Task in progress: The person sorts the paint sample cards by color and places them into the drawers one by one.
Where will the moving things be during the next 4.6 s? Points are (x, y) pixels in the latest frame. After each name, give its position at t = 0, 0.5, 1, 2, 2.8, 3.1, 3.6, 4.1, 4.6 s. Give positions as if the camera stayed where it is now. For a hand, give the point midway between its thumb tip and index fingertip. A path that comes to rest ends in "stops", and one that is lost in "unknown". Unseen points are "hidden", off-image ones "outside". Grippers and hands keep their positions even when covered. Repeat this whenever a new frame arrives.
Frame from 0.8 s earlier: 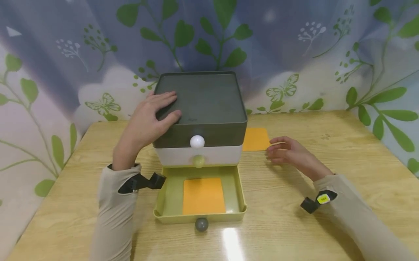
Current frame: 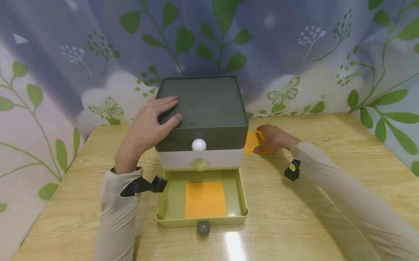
orange paint sample card: (257, 143) (257, 144) (262, 153) (266, 188) (208, 191) stops
right hand: (254, 138) (254, 140) (263, 145) (275, 179) (258, 203) (244, 238) (219, 240) (212, 232) unknown

